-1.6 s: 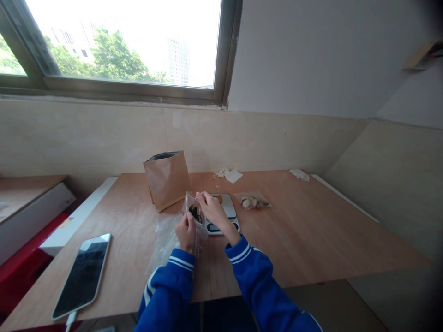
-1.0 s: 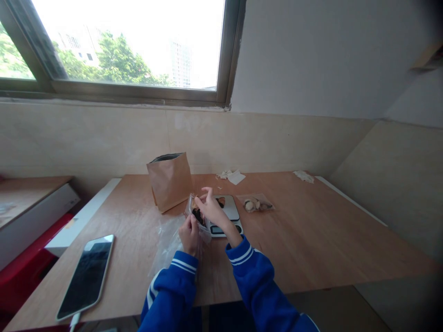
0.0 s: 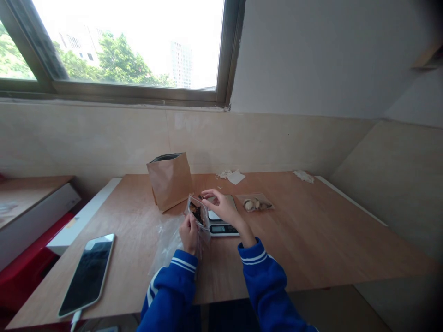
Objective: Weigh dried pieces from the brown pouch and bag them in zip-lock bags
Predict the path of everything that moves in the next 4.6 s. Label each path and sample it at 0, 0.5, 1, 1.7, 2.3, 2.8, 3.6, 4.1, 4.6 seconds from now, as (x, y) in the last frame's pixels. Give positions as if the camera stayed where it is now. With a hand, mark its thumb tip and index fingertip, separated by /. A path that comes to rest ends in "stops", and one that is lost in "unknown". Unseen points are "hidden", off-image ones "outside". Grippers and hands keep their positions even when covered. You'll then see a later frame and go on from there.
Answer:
clear zip-lock bag of dried pieces: (199, 216) (198, 215) (207, 217) (219, 230) (224, 226) (225, 225) (231, 233) stops
left hand: (192, 215)/(196, 227) (190, 215)/(196, 226) (192, 219)/(195, 214) (197, 212)/(201, 217) (211, 218)/(211, 218) (204, 214)/(203, 216) (211, 218)/(211, 221) (211, 219)/(210, 221) (214, 222)/(213, 223)
right hand: (205, 201)/(203, 195) (204, 219)/(206, 203) (218, 210)/(212, 210) (239, 210)/(233, 215) (241, 210)/(235, 212) (248, 212)/(244, 213) (253, 223)/(250, 223) (250, 223)/(248, 222) (247, 223)/(246, 222)

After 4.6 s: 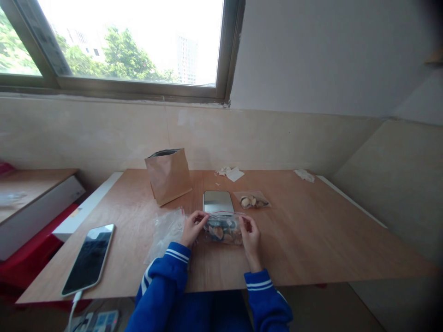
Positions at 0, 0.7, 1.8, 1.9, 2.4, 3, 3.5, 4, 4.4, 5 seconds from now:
left hand: (208, 216)/(208, 218) (207, 216)/(206, 218) (209, 219)/(209, 220) (210, 219)/(210, 220) (210, 219)/(210, 221) (212, 220)/(211, 222) (212, 221)/(211, 223) (215, 225)/(214, 226) stops
right hand: (241, 219)/(240, 218) (242, 218)/(241, 218) (238, 219)/(235, 219) (236, 220)/(234, 219) (235, 221)/(234, 219) (231, 222)/(230, 221) (230, 222)/(229, 221) (228, 224)/(227, 224) (228, 225)/(226, 225) (224, 228)/(223, 228)

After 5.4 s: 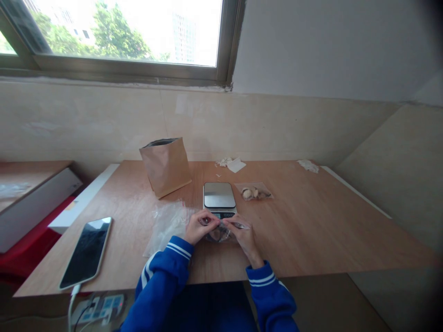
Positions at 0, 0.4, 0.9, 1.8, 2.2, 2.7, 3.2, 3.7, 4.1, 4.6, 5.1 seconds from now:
clear zip-lock bag of dried pieces: (220, 230) (221, 231) (220, 230) (222, 230) (222, 230) (223, 230) (255, 213) (268, 208) (268, 209) stops
brown paper pouch with red label: (166, 167) (166, 167) (166, 167) (166, 167) (166, 167) (166, 167) (166, 167) (166, 167) (166, 167) (169, 167) (186, 185)
left hand: (219, 221)/(218, 223) (219, 222)/(219, 223) (220, 223)/(219, 223) (219, 221)/(215, 225) (216, 217)/(212, 222) (206, 210)/(211, 219) (206, 208)/(210, 224) (198, 199)/(199, 198) (171, 154)/(163, 141) (160, 146)/(159, 143) (177, 189)/(175, 177)
right hand: (225, 222)/(223, 222) (224, 222)/(222, 223) (224, 222)/(224, 225) (226, 221)/(225, 224) (233, 217)/(232, 221) (245, 214)/(236, 221) (284, 201)/(275, 214) (269, 208)/(270, 200) (269, 208)/(267, 201) (267, 215)/(262, 204) (198, 220)/(191, 201)

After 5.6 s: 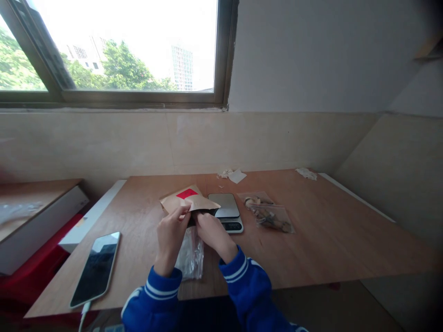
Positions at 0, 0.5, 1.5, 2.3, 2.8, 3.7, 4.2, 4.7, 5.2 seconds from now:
handful of tan and dark dried pieces: hidden hidden (219, 219) (234, 199) (220, 200) stops
handful of dark dried pieces: hidden hidden hidden hidden hidden hidden hidden (202, 213) (232, 201)
left hand: (188, 213)/(190, 207) (194, 215)/(197, 211) (192, 203)/(194, 199) (185, 204)/(186, 198) (183, 202)/(184, 197) (189, 219)/(191, 211) (192, 216)/(193, 208) (190, 210)/(190, 203) (186, 205)/(186, 200)
right hand: (198, 219)/(193, 219) (191, 214)/(187, 209) (215, 217)/(214, 209) (230, 199)/(231, 196) (216, 206)/(221, 194) unknown

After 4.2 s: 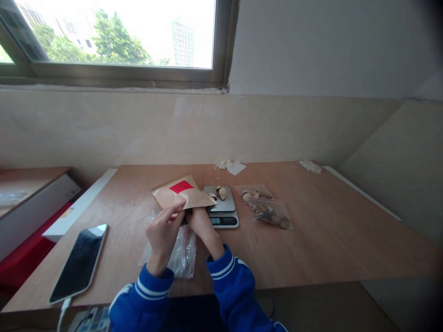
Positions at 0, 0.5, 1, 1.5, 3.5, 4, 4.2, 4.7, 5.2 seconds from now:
handful of dark dried pieces: hidden (193, 207) (227, 194) (229, 197) (222, 201) stops
left hand: (182, 210)/(182, 202) (179, 204)/(179, 197) (175, 199)/(175, 193) (173, 199)/(173, 193) (174, 211)/(175, 205) (179, 213)/(181, 209) (178, 213)/(180, 209) (176, 213)/(178, 208) (169, 204)/(170, 199)
right hand: (184, 206)/(180, 196) (191, 212)/(184, 208) (230, 189)/(227, 191) (237, 196)/(241, 190) (179, 211)/(171, 206) (178, 205)/(171, 207) unknown

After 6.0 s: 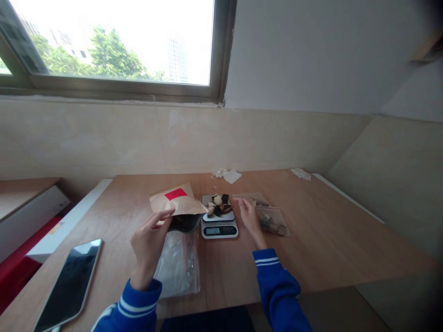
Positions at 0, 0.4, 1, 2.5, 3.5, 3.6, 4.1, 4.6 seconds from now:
brown paper pouch with red label: (178, 204) (179, 207) (178, 209) (181, 206) (180, 206) (180, 206) (180, 205) (174, 195)
thin dried sliver: hidden hidden hidden hidden hidden hidden (193, 224) (239, 217)
left hand: (170, 216)/(170, 210) (174, 224)/(174, 217) (175, 226)/(175, 220) (181, 223)/(181, 223) (179, 223)/(179, 221) (179, 223)/(179, 221) (177, 218)/(177, 214) (162, 186)/(160, 183)
right hand: (240, 200)/(232, 201) (184, 235)/(172, 231) (174, 226)/(166, 222) unknown

